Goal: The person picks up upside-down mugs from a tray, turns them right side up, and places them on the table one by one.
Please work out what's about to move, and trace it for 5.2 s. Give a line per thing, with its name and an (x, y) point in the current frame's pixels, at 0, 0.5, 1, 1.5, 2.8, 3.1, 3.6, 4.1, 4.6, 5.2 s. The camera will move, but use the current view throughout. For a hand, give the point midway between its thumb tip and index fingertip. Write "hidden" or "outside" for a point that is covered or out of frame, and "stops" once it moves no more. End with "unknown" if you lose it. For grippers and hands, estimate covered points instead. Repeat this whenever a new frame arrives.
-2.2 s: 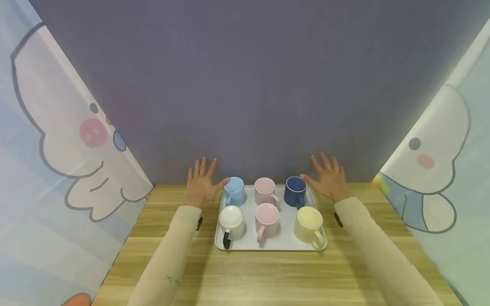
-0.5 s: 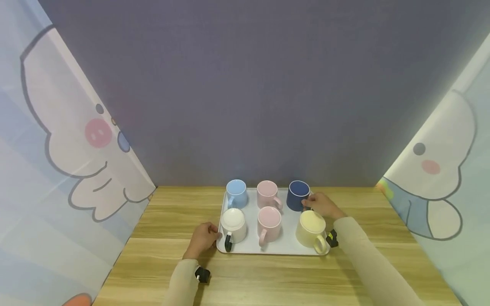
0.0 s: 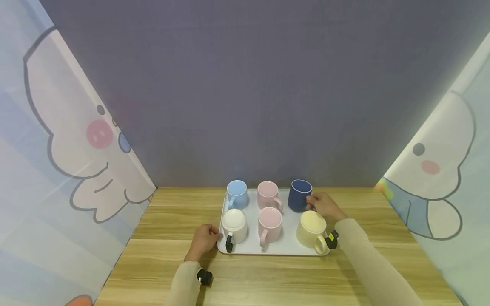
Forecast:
dark blue mug: (299, 196) (300, 180) (297, 179) (294, 178) (290, 177) (284, 180) (270, 188) (256, 185) (218, 176) (205, 186)
left hand: (217, 241) (217, 241) (217, 241) (217, 241) (220, 212) (251, 207) (264, 205) (252, 199) (217, 193) (204, 201)
right hand: (309, 205) (311, 192) (307, 190) (305, 190) (302, 192) (295, 196) (281, 205) (276, 213) (307, 212) (329, 217)

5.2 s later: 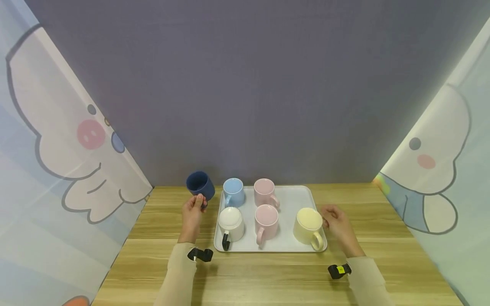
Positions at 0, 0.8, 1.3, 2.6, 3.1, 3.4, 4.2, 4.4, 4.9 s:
light blue mug: (234, 192) (234, 192) (234, 192) (234, 193) (234, 194) (233, 194) (236, 180) (238, 179) (242, 176)
left hand: (199, 200) (200, 206) (198, 204) (228, 205) (228, 205) (224, 202) (225, 189) (227, 187) (230, 184)
right hand: (326, 214) (326, 229) stops

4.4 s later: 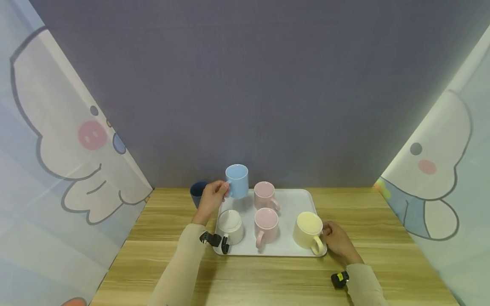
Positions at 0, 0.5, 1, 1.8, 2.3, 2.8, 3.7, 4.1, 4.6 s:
light blue mug: (237, 181) (241, 178) (244, 178) (245, 180) (246, 181) (252, 184) (259, 186) (263, 181) (294, 177)
left hand: (227, 189) (230, 186) (231, 187) (231, 190) (232, 191) (238, 195) (247, 200) (253, 201) (214, 208)
right hand: (326, 235) (326, 235) (326, 235) (327, 235) (332, 215) (285, 201) (267, 198) (270, 197) (300, 192)

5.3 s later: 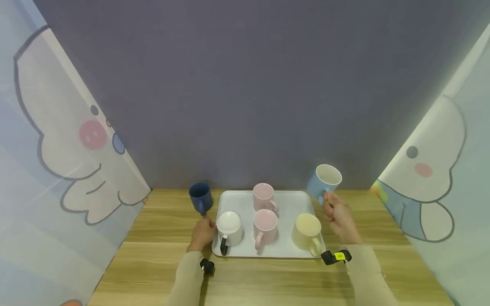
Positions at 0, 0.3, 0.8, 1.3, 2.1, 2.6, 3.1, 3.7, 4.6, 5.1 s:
light blue mug: (324, 182) (326, 187) (324, 191) stops
pale yellow mug: (306, 231) (306, 231) (306, 231) (306, 231) (306, 231) (306, 231) (306, 231) (302, 227) (298, 215) (297, 204)
right hand: (331, 197) (333, 200) (332, 204) (331, 204) (332, 215) (326, 231) (318, 246) (312, 245) (311, 230) (311, 220)

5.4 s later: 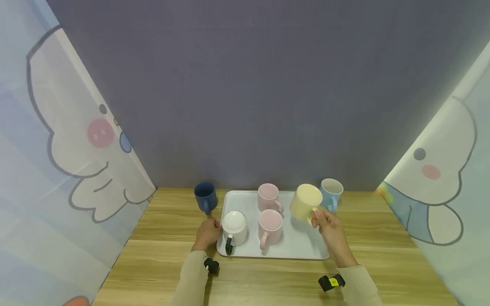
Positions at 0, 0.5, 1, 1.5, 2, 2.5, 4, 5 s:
pale yellow mug: (305, 202) (307, 200) (306, 198) (301, 197) (301, 193) (297, 192) (277, 194) (180, 195)
left hand: (216, 232) (216, 232) (216, 232) (216, 232) (217, 232) (219, 213) (269, 213) (182, 211)
right hand: (317, 218) (318, 215) (320, 214) (323, 212) (321, 212) (315, 211) (286, 218) (327, 237)

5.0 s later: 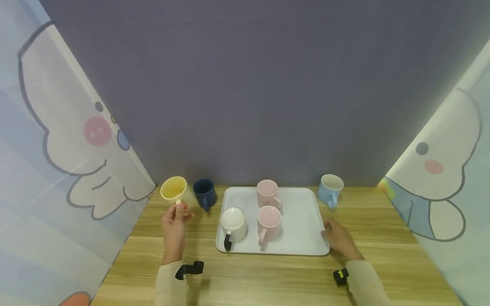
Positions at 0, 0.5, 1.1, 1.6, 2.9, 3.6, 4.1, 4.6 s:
pale yellow mug: (177, 192) (177, 202) stops
white mug with black handle: (234, 224) (234, 224) (234, 224) (234, 224) (235, 222) (236, 212) (237, 210) (237, 205)
left hand: (180, 208) (180, 214) (181, 213) (178, 214) (232, 245) (233, 227) (232, 225) (231, 220)

